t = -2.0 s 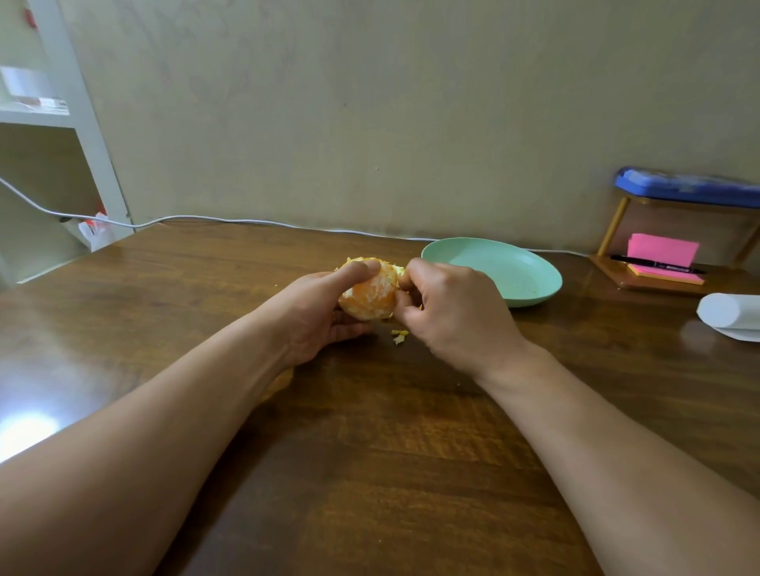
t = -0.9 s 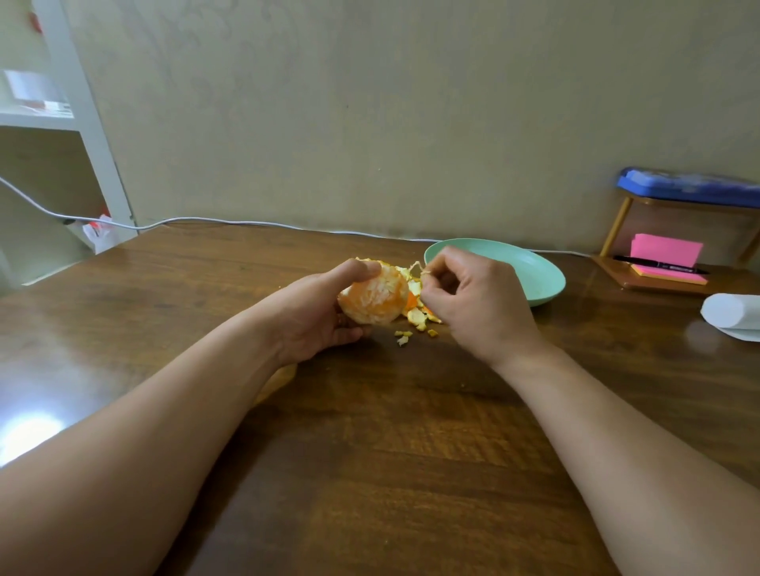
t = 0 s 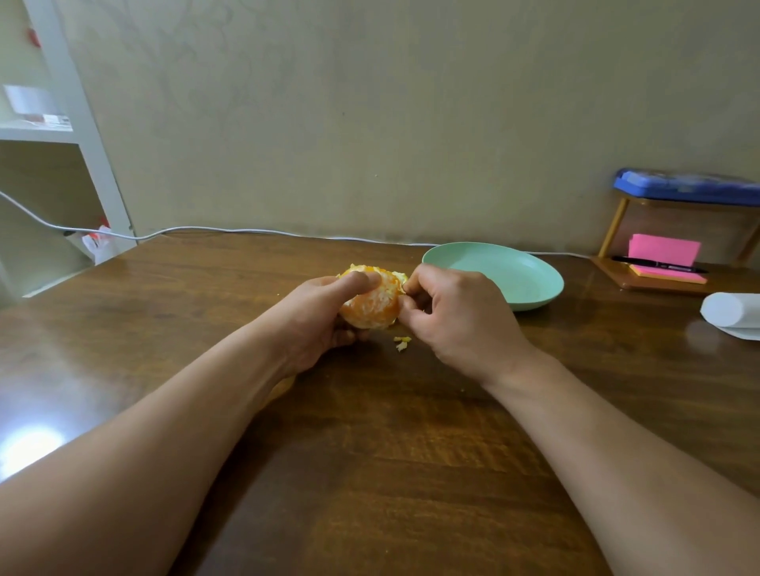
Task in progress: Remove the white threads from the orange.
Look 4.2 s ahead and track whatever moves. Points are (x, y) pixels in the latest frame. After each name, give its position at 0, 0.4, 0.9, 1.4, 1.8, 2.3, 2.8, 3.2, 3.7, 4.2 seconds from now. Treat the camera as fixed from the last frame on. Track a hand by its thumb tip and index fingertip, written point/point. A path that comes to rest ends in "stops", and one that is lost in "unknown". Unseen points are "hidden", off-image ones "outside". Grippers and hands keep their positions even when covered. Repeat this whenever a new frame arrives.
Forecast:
peeled orange: (370, 299) (376, 293) (358, 285) (366, 293) (368, 296) (369, 295) (372, 298) (375, 297) (375, 302) (381, 290)
left hand: (377, 277)/(379, 289) (371, 273)/(382, 293) (357, 265)/(364, 282) (377, 273)/(382, 293) (386, 275)/(377, 300) (381, 272)/(382, 295) (375, 274)/(382, 295) (379, 277)/(383, 297) (381, 280)/(382, 301) (370, 285)/(380, 295)
right hand: (399, 297)/(410, 303) (419, 290)/(423, 297) (410, 298)/(399, 290) (396, 297)/(396, 290) (399, 299)/(414, 307) (427, 277)/(421, 282) (406, 285)/(405, 288) (395, 294)/(406, 296) (402, 293)/(411, 304) (402, 285)/(408, 274)

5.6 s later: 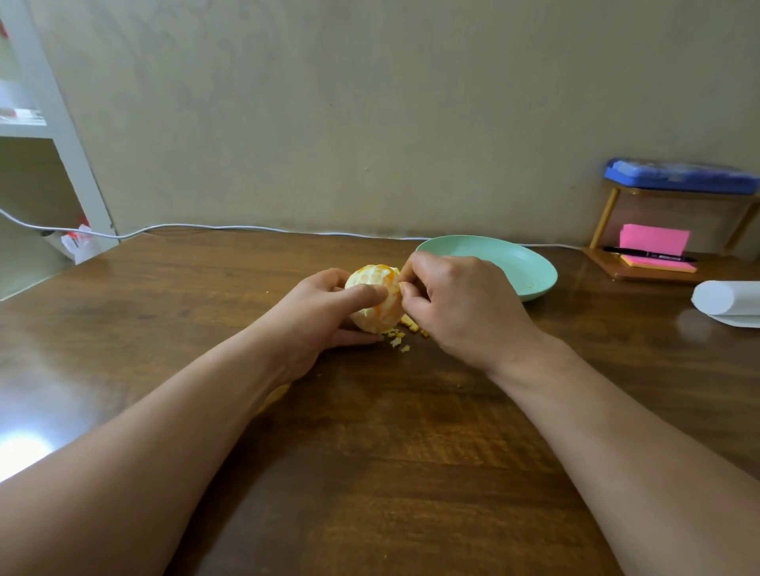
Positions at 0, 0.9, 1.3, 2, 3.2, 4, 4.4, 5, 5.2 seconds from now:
left hand: (384, 290)/(375, 289) (376, 266)/(365, 282) (385, 275)/(360, 290) (389, 277)/(358, 289) (382, 269)/(359, 286) (392, 282)/(363, 292) (393, 282)/(366, 289) (388, 271)/(364, 292) (394, 276)/(365, 294)
right hand: (403, 279)/(412, 289) (384, 293)/(409, 292) (396, 293)/(413, 299) (397, 293)/(413, 296) (410, 282)/(406, 280) (403, 301)/(408, 302) (416, 290)/(420, 297) (397, 290)/(415, 295) (404, 294)/(419, 298)

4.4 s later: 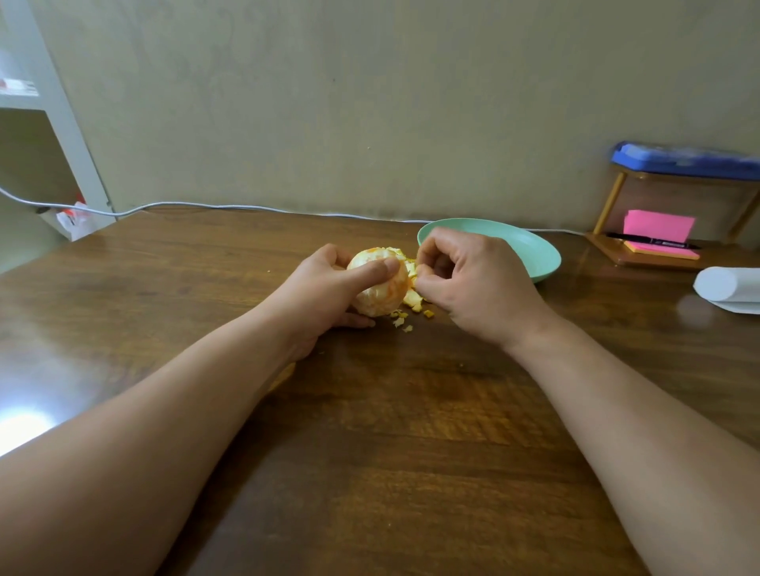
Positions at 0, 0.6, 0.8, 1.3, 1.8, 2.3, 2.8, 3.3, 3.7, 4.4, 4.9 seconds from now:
peeled orange: (378, 283) (375, 282) (378, 283) (378, 282) (368, 270) (356, 253) (368, 266) (369, 269) (377, 267) (375, 265) (376, 256)
left hand: (397, 260)/(369, 268) (393, 249)/(367, 272) (399, 254)/(368, 273) (395, 256)/(369, 271) (373, 237)/(367, 255) (355, 224)/(350, 240) (364, 252)/(369, 255) (379, 258)/(368, 253) (380, 255)/(377, 253) (387, 261)/(375, 238) (377, 246)/(372, 234)
right hand: (420, 270)/(424, 276) (401, 269)/(419, 275) (408, 274)/(424, 277) (416, 264)/(419, 275) (436, 259)/(415, 270) (408, 269)/(410, 272) (406, 261)/(405, 249) (396, 268)/(409, 271) (414, 260)/(413, 261) (404, 269)/(415, 273) (412, 269)/(422, 277)

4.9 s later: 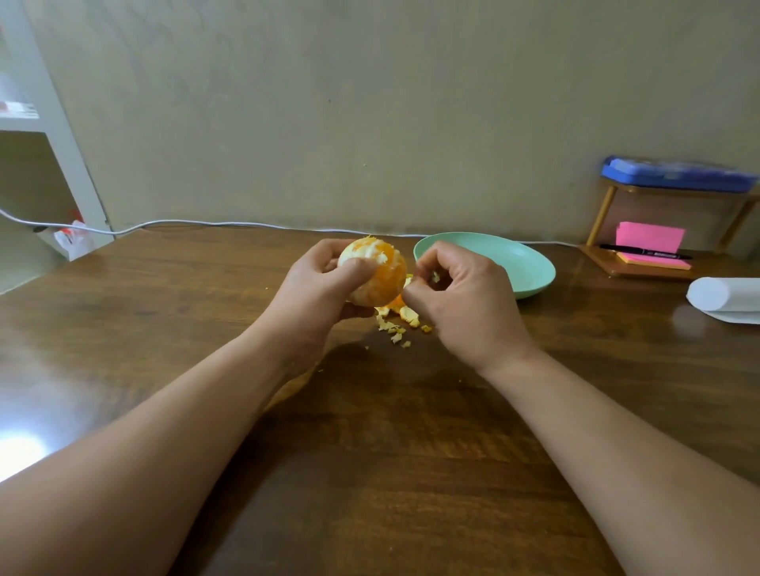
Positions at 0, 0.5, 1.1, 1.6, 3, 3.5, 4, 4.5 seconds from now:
peeled orange: (373, 273) (371, 274) (373, 282) (356, 272) (373, 289) (351, 267) (351, 270) (361, 277)
left hand: (374, 264)/(369, 251) (363, 264)/(364, 261) (381, 268)/(370, 265) (343, 252)/(378, 273) (376, 272)/(381, 282) (339, 247)/(382, 269) (342, 248)/(376, 268) (354, 257)/(382, 277)
right hand: (409, 285)/(419, 293) (395, 283)/(403, 269) (406, 281)/(419, 290) (403, 288)/(411, 309) (405, 284)/(414, 292) (423, 283)/(403, 288) (400, 275)/(405, 272) (396, 280)/(398, 280)

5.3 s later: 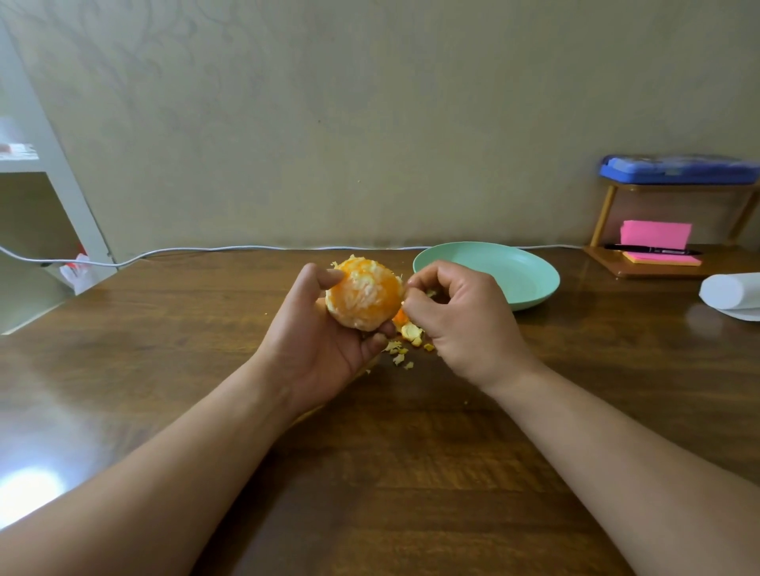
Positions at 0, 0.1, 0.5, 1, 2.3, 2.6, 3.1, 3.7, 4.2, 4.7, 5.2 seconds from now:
peeled orange: (363, 293) (363, 293) (354, 289) (360, 286) (370, 277) (373, 278) (366, 283) (365, 288) (361, 288) (344, 286) (345, 288)
left hand: (351, 277)/(393, 293) (350, 275)/(392, 292) (336, 269)/(386, 289) (339, 266)/(380, 284) (361, 266)/(380, 276) (376, 276)/(361, 273) (349, 265)/(370, 276) (345, 266)/(383, 286) (340, 268)/(383, 288) (328, 271)/(374, 284) (330, 272)/(372, 289)
right hand: (407, 296)/(406, 301) (407, 295)/(404, 299) (410, 289)/(400, 300) (390, 303)/(394, 300) (390, 293)/(404, 308) (402, 296)/(404, 310) (405, 300)/(404, 308) (401, 297)/(404, 311) (414, 293)/(420, 307) (421, 292)/(426, 307) (393, 293)/(399, 281)

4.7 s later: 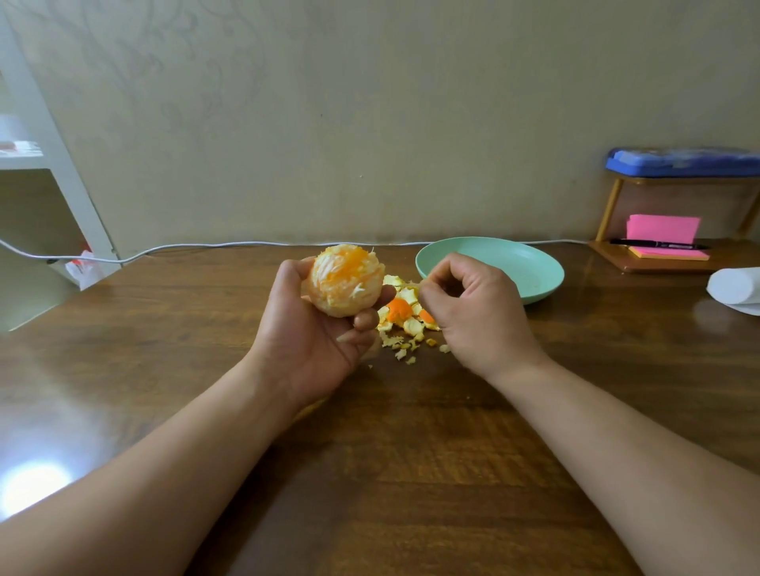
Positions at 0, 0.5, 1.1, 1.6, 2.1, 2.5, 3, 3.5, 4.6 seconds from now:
peeled orange: (346, 280) (347, 282) (358, 299) (350, 294) (356, 285) (368, 285) (351, 282) stops
left hand: (329, 265)/(376, 278) (331, 266)/(373, 283) (349, 276)/(380, 303) (337, 276)/(378, 294) (338, 266)/(373, 285) (346, 261)/(362, 278) (335, 265)/(377, 284) (347, 264)/(378, 280) (340, 260)/(385, 287)
right hand: (423, 286)/(428, 301) (394, 287)/(400, 275) (400, 298)/(407, 302) (405, 303)/(413, 311) (373, 299)/(382, 321) (385, 310)/(385, 318) (397, 302)/(395, 309) (403, 301)/(402, 321) (393, 286)/(398, 281)

